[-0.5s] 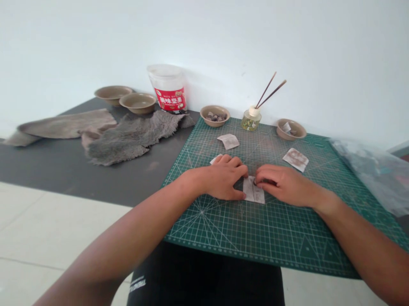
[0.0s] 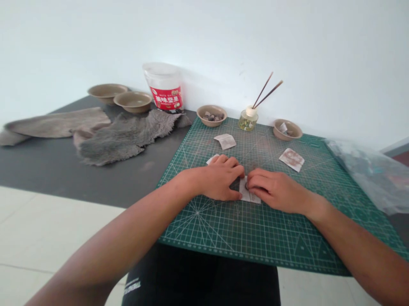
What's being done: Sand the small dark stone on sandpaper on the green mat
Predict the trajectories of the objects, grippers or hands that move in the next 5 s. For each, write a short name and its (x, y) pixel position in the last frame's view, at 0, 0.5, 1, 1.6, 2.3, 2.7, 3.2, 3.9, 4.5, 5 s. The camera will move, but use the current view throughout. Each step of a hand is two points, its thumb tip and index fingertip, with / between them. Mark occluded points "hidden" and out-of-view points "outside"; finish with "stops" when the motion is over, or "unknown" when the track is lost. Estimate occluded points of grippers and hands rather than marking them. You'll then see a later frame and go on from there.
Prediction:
small dark stone: (247, 186) (251, 184) (249, 194) (249, 183) (249, 187) (247, 184) (255, 189) (251, 195) (254, 183) (248, 184)
right hand: (254, 188)/(252, 191) (253, 189)/(252, 192) (253, 196)/(251, 200) (252, 189)/(249, 191) (252, 191)/(250, 193) (253, 189)/(249, 190) (256, 191)/(255, 193) stops

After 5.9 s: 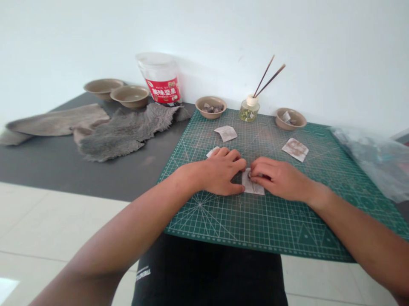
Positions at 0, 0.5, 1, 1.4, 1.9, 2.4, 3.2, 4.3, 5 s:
small dark stone: (250, 175) (256, 175) (249, 172) (254, 168) (253, 182) (256, 172) (249, 184) (254, 169) (253, 176)

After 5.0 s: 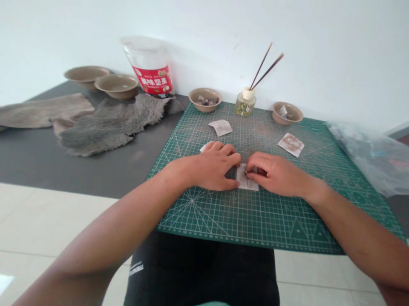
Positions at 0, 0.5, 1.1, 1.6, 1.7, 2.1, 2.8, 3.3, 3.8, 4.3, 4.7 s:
small dark stone: (247, 172) (247, 170) (241, 176) (251, 172) (250, 180) (243, 182) (240, 180) (247, 165) (250, 176) (243, 170) (247, 166)
right hand: (248, 176)/(249, 177) (251, 179)/(252, 181) (249, 178)/(249, 180) (252, 179)/(252, 181) (252, 185)/(252, 188) (249, 183)/(248, 185) (247, 180)/(246, 183) (249, 173)/(250, 175) (250, 179)/(253, 180) (248, 177)/(250, 178) (248, 175)/(249, 176)

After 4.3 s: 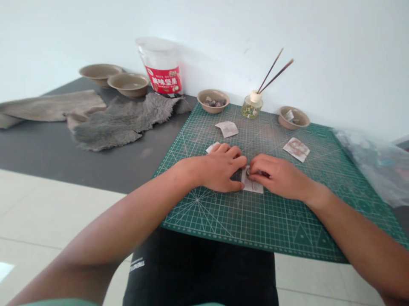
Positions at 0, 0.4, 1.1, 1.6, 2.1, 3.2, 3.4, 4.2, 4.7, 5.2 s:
small dark stone: (249, 173) (253, 169) (253, 184) (250, 170) (256, 177) (253, 183) (256, 168) (251, 184) (252, 167) (249, 182)

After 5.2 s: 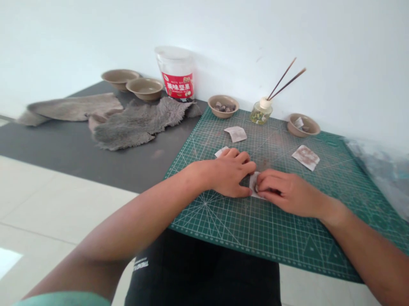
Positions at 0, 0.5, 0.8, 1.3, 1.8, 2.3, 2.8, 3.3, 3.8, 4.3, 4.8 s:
small dark stone: (257, 188) (262, 174) (261, 175) (255, 189) (263, 172) (257, 185) (266, 185) (255, 184) (262, 173) (259, 190) (261, 171)

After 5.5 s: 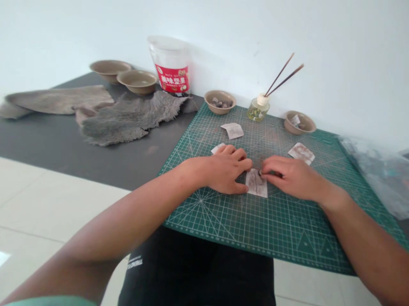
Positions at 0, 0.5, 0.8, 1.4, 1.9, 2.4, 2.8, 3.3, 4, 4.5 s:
small dark stone: (261, 173) (254, 187) (257, 190) (264, 185) (256, 171) (264, 186) (277, 164) (288, 163) (286, 173) (290, 176)
left hand: (248, 191)/(247, 174) (249, 192)/(246, 174) (248, 192)/(246, 174) (248, 192)/(247, 174) (249, 191)/(247, 173) (248, 192)/(247, 174) (249, 190)/(250, 171) (294, 179)/(290, 155) (295, 183)/(290, 176) (299, 188)/(290, 183)
right hand: (262, 182)/(260, 184) (260, 187)/(260, 189) (260, 188)/(262, 190) (261, 189)/(264, 191) (262, 181)/(262, 184) (263, 187)/(265, 189) (279, 167)/(277, 157) (299, 164)/(295, 157) (296, 175)/(279, 149) (300, 181)/(282, 162)

